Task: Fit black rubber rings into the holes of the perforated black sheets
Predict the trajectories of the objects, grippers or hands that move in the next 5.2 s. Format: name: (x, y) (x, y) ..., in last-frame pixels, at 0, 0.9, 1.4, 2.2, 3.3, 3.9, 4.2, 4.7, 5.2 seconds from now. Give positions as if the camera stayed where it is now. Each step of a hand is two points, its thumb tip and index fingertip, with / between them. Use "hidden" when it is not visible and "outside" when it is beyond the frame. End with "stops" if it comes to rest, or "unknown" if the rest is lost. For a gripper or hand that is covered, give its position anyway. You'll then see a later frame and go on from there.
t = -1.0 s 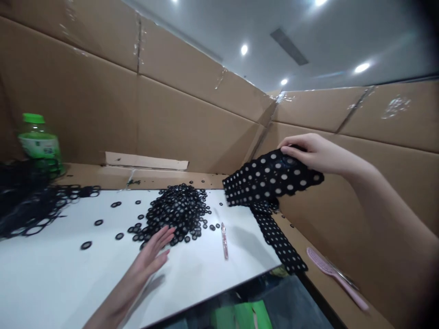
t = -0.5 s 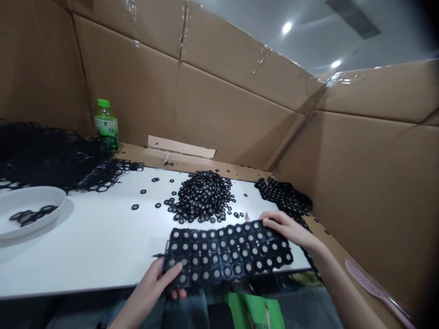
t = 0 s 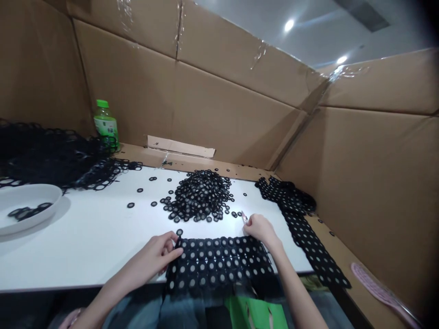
pink patterned tweezers: (246, 220) (206, 211) (205, 229) (210, 227) (198, 249) (213, 236) (214, 241) (204, 240) (199, 242)
left hand: (183, 246)/(179, 247) (177, 241)/(168, 252) (174, 240)/(167, 252) (176, 243)/(170, 251) (173, 248)/(161, 238) (169, 259)/(168, 239) (171, 252)/(171, 238) (168, 251)/(162, 238) (169, 247)/(158, 238)
right hand: (248, 225)/(249, 228) (221, 200)/(213, 207) (184, 236)/(192, 238) (188, 231)/(198, 233) (180, 247)/(187, 254) (193, 227)/(204, 233) (191, 223)/(195, 234) (182, 245)/(189, 247) (181, 247)/(186, 251)

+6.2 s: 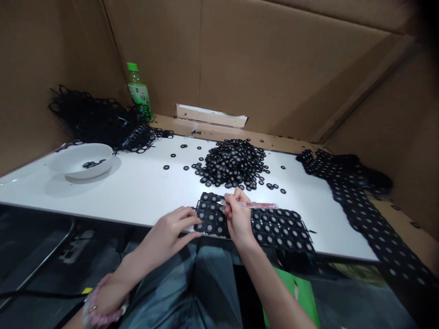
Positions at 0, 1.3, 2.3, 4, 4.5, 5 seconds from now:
pink patterned tweezers: (250, 205) (240, 211) (259, 184) (249, 192) (253, 192) (253, 193)
left hand: (198, 230)/(203, 225) (200, 217)/(191, 206) (206, 192)/(207, 192) (217, 194)/(215, 201) (209, 187)/(205, 196) (204, 200)/(203, 197)
right hand: (225, 194)/(236, 204) (213, 213)/(222, 218) (233, 177)/(244, 188) (224, 191)/(232, 197) (228, 186)/(236, 193) (228, 184)/(236, 193)

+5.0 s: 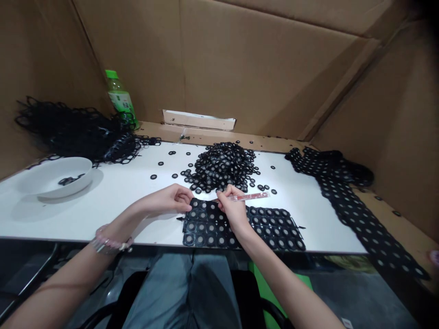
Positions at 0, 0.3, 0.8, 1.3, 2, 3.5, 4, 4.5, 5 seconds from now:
left hand: (194, 210)/(193, 206) (195, 208)/(198, 203) (199, 209)/(192, 209) (209, 163)/(205, 162) (198, 194)/(204, 193) (189, 188)/(185, 187) (208, 216)/(206, 205) (207, 218)/(202, 213) (205, 220)/(194, 218)
right hand: (218, 191)/(227, 199) (218, 191)/(227, 199) (218, 191)/(227, 199) (222, 189)/(231, 198) (213, 191)/(223, 199) (245, 194)/(245, 191) (242, 193)/(243, 194) (221, 190)/(225, 203) (217, 206)/(225, 210)

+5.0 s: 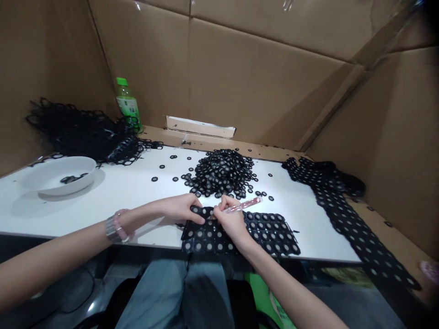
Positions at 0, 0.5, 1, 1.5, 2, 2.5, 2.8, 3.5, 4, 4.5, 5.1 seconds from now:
perforated black rubber sheet: (239, 232) (240, 232) (240, 233) (240, 232) (240, 232) (242, 232) (242, 233) (239, 231) (238, 231) (235, 228) (232, 225)
pink patterned tweezers: (240, 207) (235, 207) (239, 206) (237, 215) (230, 223) (242, 214) (242, 209) (234, 218) (227, 225) (253, 193) (243, 199)
left hand: (204, 222)/(193, 221) (204, 219)/(196, 222) (206, 224)/(199, 224) (200, 231)/(202, 215) (203, 229)/(202, 213) (203, 241)/(198, 216) (198, 232)/(202, 213) (193, 229)/(201, 206) (195, 230)/(199, 209) (199, 196)/(197, 192) (210, 205)/(206, 206)
right hand: (216, 209)/(224, 213) (214, 211)/(220, 215) (217, 207)/(225, 212) (214, 221)/(222, 224) (209, 224)/(217, 231) (217, 216)/(227, 220) (218, 210)/(228, 215) (209, 222)/(216, 225) (204, 225)/(211, 232) (227, 191)/(238, 198) (218, 192)/(228, 199)

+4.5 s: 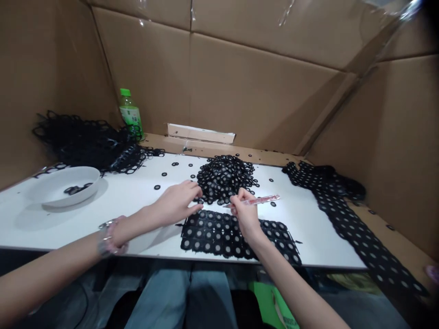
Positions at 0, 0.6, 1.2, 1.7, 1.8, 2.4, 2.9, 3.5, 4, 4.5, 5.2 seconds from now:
pink patterned tweezers: (255, 201) (246, 207) (244, 205) (246, 206) (247, 204) (244, 211) (246, 211) (247, 210) (250, 218) stops
left hand: (203, 205)/(200, 201) (213, 214)/(209, 215) (214, 210)/(210, 215) (215, 211)/(211, 215) (215, 221)/(211, 213) (212, 219)/(212, 213) (213, 219)/(211, 213) (213, 222)/(214, 212) (208, 233)/(217, 211) (208, 230)/(216, 212) (206, 248)/(219, 211)
right hand: (230, 199)/(240, 206) (221, 200)/(230, 207) (219, 206)/(228, 211) (221, 205)/(229, 209) (225, 203)/(233, 208) (220, 214)/(227, 218) (221, 214)/(228, 218) (222, 212)/(230, 217) (223, 215)/(233, 220) (219, 222)/(228, 228) (222, 221)/(230, 225)

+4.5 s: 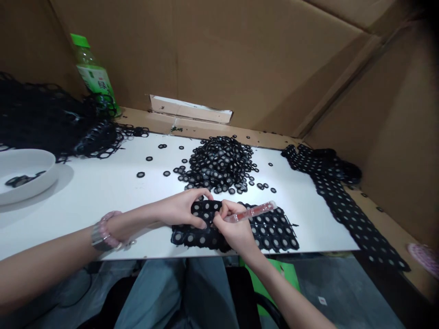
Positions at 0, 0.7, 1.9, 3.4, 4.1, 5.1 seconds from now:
pink patterned tweezers: (248, 214) (250, 212) (251, 225) (255, 196) (245, 201) (244, 203)
left hand: (204, 224)/(213, 203) (203, 245)/(216, 201) (202, 229)/(212, 206) (215, 205)/(210, 208) (217, 205)/(216, 209) (215, 217)/(211, 208)
right hand: (217, 215)/(228, 221) (220, 213)/(230, 218) (217, 222)/(227, 232) (224, 194)/(233, 201) (222, 198)/(231, 207) (221, 207)/(231, 213)

